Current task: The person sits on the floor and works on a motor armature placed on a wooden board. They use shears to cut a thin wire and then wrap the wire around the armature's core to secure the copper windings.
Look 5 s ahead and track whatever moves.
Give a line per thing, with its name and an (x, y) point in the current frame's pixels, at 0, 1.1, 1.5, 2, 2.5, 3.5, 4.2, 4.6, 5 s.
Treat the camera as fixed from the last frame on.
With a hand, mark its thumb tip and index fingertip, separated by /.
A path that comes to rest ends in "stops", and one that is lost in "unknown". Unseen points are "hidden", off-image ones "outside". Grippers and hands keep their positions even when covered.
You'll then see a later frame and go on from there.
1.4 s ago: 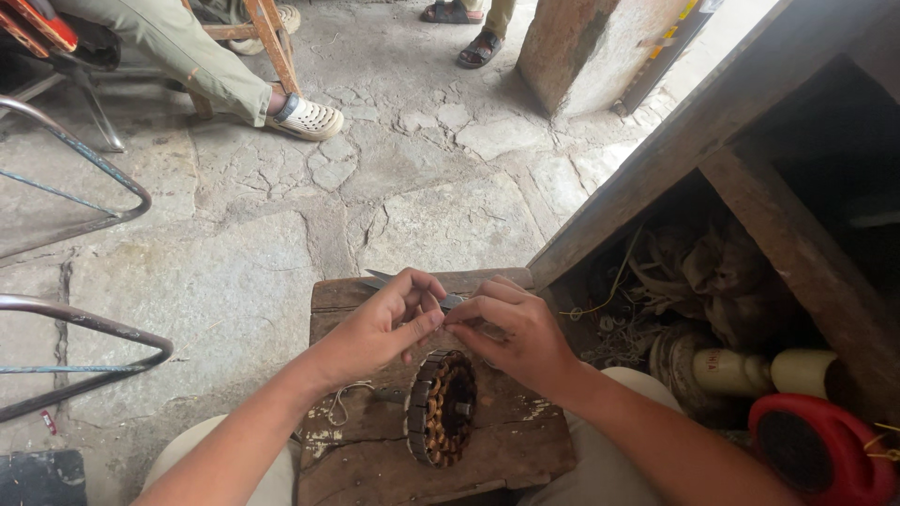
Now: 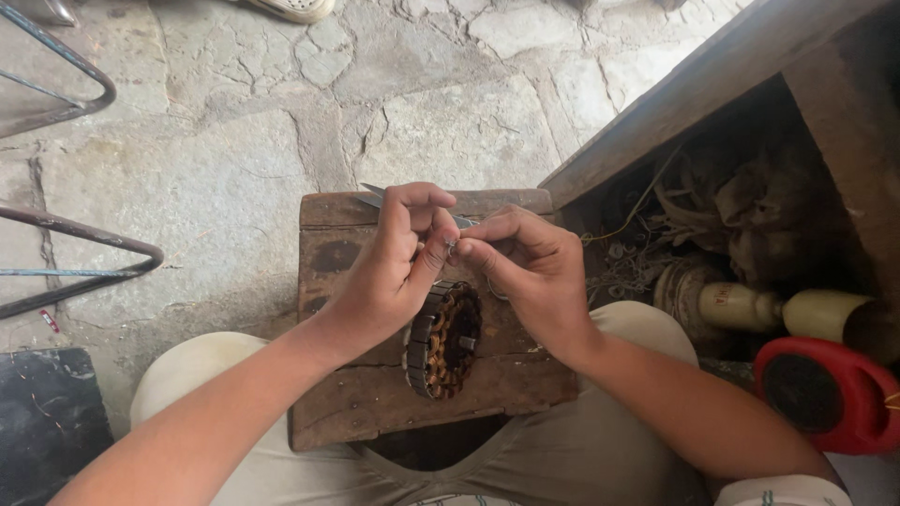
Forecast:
large metal shears: (460, 222) (460, 222) (460, 222) (460, 222) (460, 222) (460, 222) (445, 221) (441, 222) (482, 192)
thin copper wire with pale sleeve: (451, 246) (449, 257) (461, 233) (455, 226) (460, 241) (461, 238) (394, 178) (390, 182) (381, 188)
left hand: (452, 240)/(449, 204) (449, 242)/(438, 205) (452, 240)/(433, 218) (445, 232)/(417, 212) (452, 242)/(427, 236) (452, 248)/(445, 235) (398, 180)/(397, 180) (395, 179)/(394, 181) (385, 187)/(387, 180)
right hand: (468, 250)/(462, 241) (457, 264)/(457, 251) (471, 240)/(485, 227) (457, 250)/(462, 230) (463, 242)/(470, 225) (469, 236)/(478, 228) (495, 291)/(497, 252) (496, 282)/(497, 237) (513, 235)/(509, 225)

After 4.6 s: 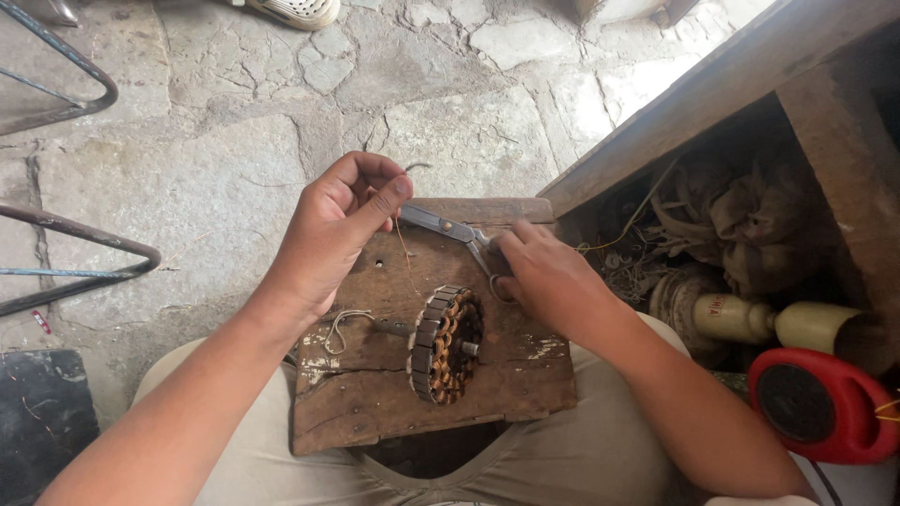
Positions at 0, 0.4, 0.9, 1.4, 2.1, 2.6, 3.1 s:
large metal shears: (447, 228) (489, 199) (474, 218) (469, 218) (480, 210) (475, 205) (466, 196)
thin copper wire with pale sleeve: (401, 187) (392, 193) (410, 198) (417, 213) (420, 225) (412, 226) (403, 218)
left hand: (406, 184)/(404, 186) (397, 192)/(398, 185) (410, 222)/(409, 192) (418, 222)/(412, 205) (419, 228)/(431, 208) (411, 223)/(427, 199) (404, 210)/(416, 193)
right hand: (499, 288)/(501, 244) (517, 242)/(513, 232) (461, 292)/(517, 194) (463, 275)/(523, 194) (472, 263)/(530, 191) (464, 262)/(526, 200) (465, 272)/(501, 222)

